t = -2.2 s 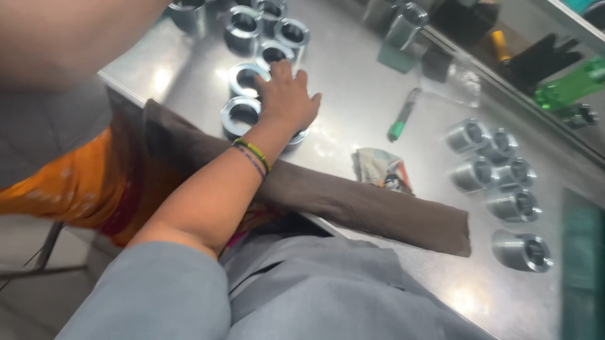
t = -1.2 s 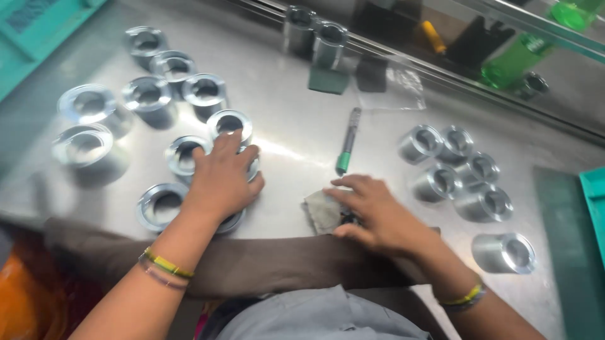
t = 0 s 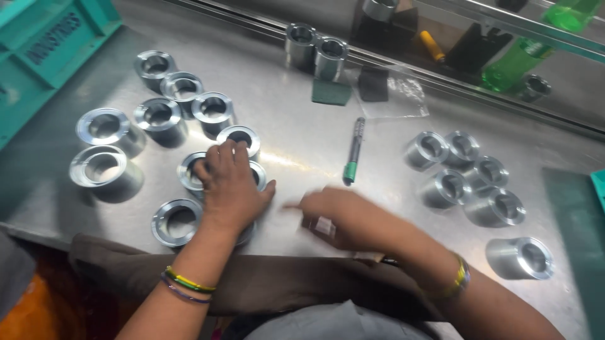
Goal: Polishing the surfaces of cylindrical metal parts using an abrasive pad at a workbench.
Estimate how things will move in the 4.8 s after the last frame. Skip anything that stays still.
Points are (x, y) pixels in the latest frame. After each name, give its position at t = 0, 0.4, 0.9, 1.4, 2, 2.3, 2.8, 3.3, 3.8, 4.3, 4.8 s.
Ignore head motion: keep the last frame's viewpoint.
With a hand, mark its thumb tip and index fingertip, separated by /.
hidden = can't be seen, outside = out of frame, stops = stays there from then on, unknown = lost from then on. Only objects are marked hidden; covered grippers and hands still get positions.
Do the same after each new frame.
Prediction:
patterned cloth rag: (323, 227) (372, 241) stops
marker with green cap: (354, 150) (346, 139) (373, 117) stops
shiny metal cylinder: (250, 177) (232, 172) (306, 133) (327, 138) (332, 141) (334, 141) (336, 141) (319, 152) (357, 165) (402, 162) (402, 162)
shiny metal cylinder: (238, 144) (238, 144) (238, 144) (238, 144) (238, 144) (238, 144) (238, 144) (238, 144) (234, 130) (293, 137) (329, 136)
left hand: (274, 183)/(244, 150) (263, 183)/(249, 186) (317, 154)/(312, 137) (322, 173)/(323, 141) (329, 174)/(328, 137) (328, 176)/(330, 135) (329, 173)/(335, 139) (296, 136)/(312, 146) (293, 143)/(263, 120) (306, 158)/(297, 154) (322, 163)/(324, 137)
right hand: (312, 231)/(284, 208) (347, 172)/(344, 148) (351, 126)/(321, 139) (329, 153)/(325, 129) (337, 150)/(330, 134) (340, 149)/(332, 130) (341, 147)/(332, 128) (345, 145)/(329, 152) (355, 190)/(359, 176) (321, 142)/(323, 132) (346, 121)/(310, 143)

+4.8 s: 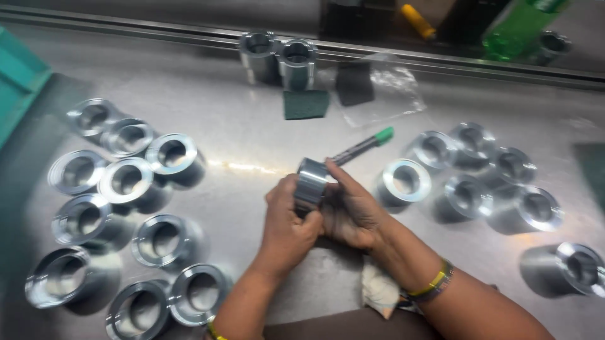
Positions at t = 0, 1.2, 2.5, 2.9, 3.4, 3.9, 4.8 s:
shiny metal cylinder: (312, 184) (313, 180) (314, 193) (377, 156) stops
shiny metal cylinder: (175, 158) (175, 158) (172, 156) (262, 175) (303, 181) (307, 184) (272, 183)
left hand: (313, 211)/(310, 179) (315, 215)/(311, 177) (238, 179)/(187, 159) (285, 188)/(272, 183) (313, 211)/(314, 186) (313, 210)/(314, 180) (289, 200)/(279, 185)
right hand: (331, 158)/(296, 187) (323, 186)/(311, 167) (312, 220)/(319, 205) (339, 177)/(339, 165) (321, 189)/(308, 169) (331, 168)/(307, 179) (310, 189)/(306, 168)

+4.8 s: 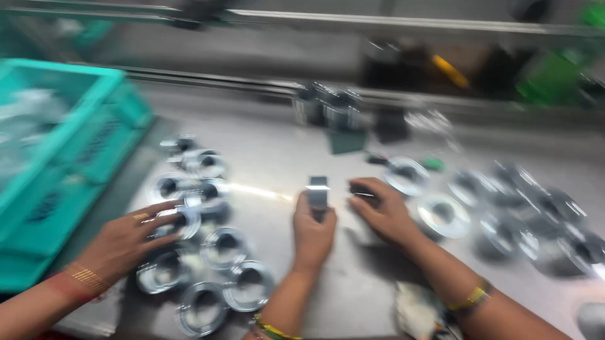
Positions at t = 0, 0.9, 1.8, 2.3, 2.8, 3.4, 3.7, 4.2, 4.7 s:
green abrasive pad: (347, 141) (366, 180) hidden hidden (366, 183) (364, 209) (358, 233) (357, 250) (352, 255)
shiny metal cylinder: (318, 194) (326, 191) (354, 214) (366, 218) (360, 219) (302, 197) (302, 193) (331, 199) (308, 202)
left hand: (332, 207)/(323, 194) (333, 212)/(324, 191) (359, 229)/(359, 205) (368, 239)/(366, 202) (365, 233)/(364, 202) (327, 199)/(320, 193) (318, 200)/(314, 193) (339, 215)/(337, 192) (323, 205)/(322, 199)
right hand: (351, 197)/(347, 179) (374, 159)/(367, 160) (343, 178)/(344, 167) (347, 182)/(346, 182) (349, 182)/(346, 175) (358, 173)/(352, 187) (342, 197)/(340, 200) (331, 210)/(332, 175) (355, 267)/(341, 230)

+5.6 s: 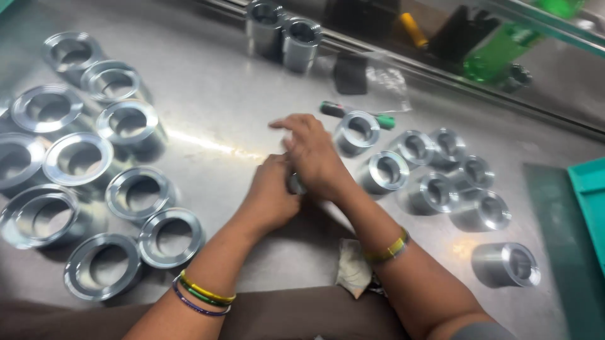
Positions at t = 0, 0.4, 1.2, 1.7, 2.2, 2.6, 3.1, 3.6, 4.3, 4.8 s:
green abrasive pad: hidden hidden hidden hidden hidden (276, 257) (276, 257) (276, 257) (276, 257) (294, 203)
shiny metal cylinder: (296, 181) (296, 182) (299, 179) (305, 172) (293, 170) (271, 140) (290, 142) (300, 146) (280, 143) (265, 141)
left hand: (301, 193)/(303, 174) (297, 185)/(303, 170) (294, 184)/(300, 155) (301, 187)/(301, 157) (302, 186)/(292, 161) (286, 158)/(280, 133) (292, 173)/(293, 144) (296, 178)/(294, 134) (296, 167)/(294, 139) (279, 164)/(278, 141)
right hand: (289, 144)/(275, 131) (296, 156)/(283, 115) (292, 146)/(286, 109) (304, 137)/(291, 108) (293, 145)/(279, 112) (313, 138)/(317, 131) (296, 154)/(305, 112) (314, 134)/(290, 132) (307, 156)/(298, 167) (310, 219)/(289, 184)

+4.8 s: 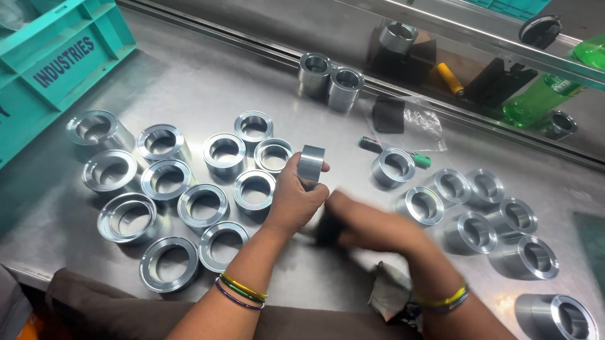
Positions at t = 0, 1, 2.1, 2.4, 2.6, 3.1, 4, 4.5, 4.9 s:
green abrasive pad: (330, 225) hidden hidden hidden hidden (336, 200) (306, 276) stops
shiny metal cylinder: (310, 165) (346, 206) (343, 204) (343, 201) (340, 201) (331, 202) (333, 168) (349, 177) (345, 177)
left hand: (321, 187)/(321, 167) (337, 225)/(347, 195) (342, 224)/(350, 182) (342, 221)/(345, 181) (339, 218)/(344, 187) (345, 220)/(341, 185) (335, 197)/(331, 152) (340, 208)/(342, 167) (339, 207)/(342, 169)
right hand: (345, 241)/(327, 206) (342, 171)/(331, 145) (332, 193)/(325, 148) (334, 190)/(326, 152) (329, 205)/(318, 158) (330, 202)/(322, 152) (350, 178)/(353, 148) (358, 168)/(342, 157) (361, 162)/(336, 166)

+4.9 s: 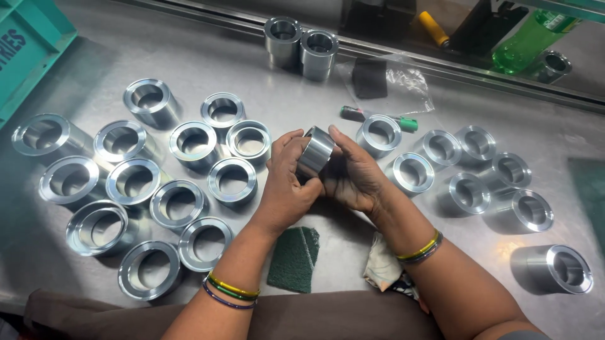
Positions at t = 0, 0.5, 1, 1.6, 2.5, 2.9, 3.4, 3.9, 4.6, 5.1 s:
shiny metal cylinder: (316, 151) (311, 151) (303, 171) (448, 144) stops
shiny metal cylinder: (249, 142) (249, 142) (249, 142) (269, 147) (301, 148) (306, 151) (310, 151) (300, 157) (360, 119) (382, 121)
shiny metal cylinder: (194, 144) (194, 144) (194, 144) (194, 144) (194, 144) (194, 144) (194, 144) (194, 144) (196, 136) (271, 161)
left hand: (316, 183)/(314, 142) (311, 177)/(311, 152) (270, 140)/(286, 147) (297, 172)/(275, 147) (316, 174)/(310, 151) (313, 177)/(313, 150) (312, 179)/(307, 146) (301, 164)/(305, 145) (271, 144)/(224, 123) (293, 174)/(279, 165)
right hand: (331, 133)/(309, 139) (320, 139)/(308, 125) (318, 158)/(308, 161) (443, 165)/(454, 155) (315, 149)/(303, 138) (312, 152)/(303, 133) (325, 142)/(307, 135) (324, 138)/(309, 142) (346, 154)/(358, 143) (318, 166)/(327, 136)

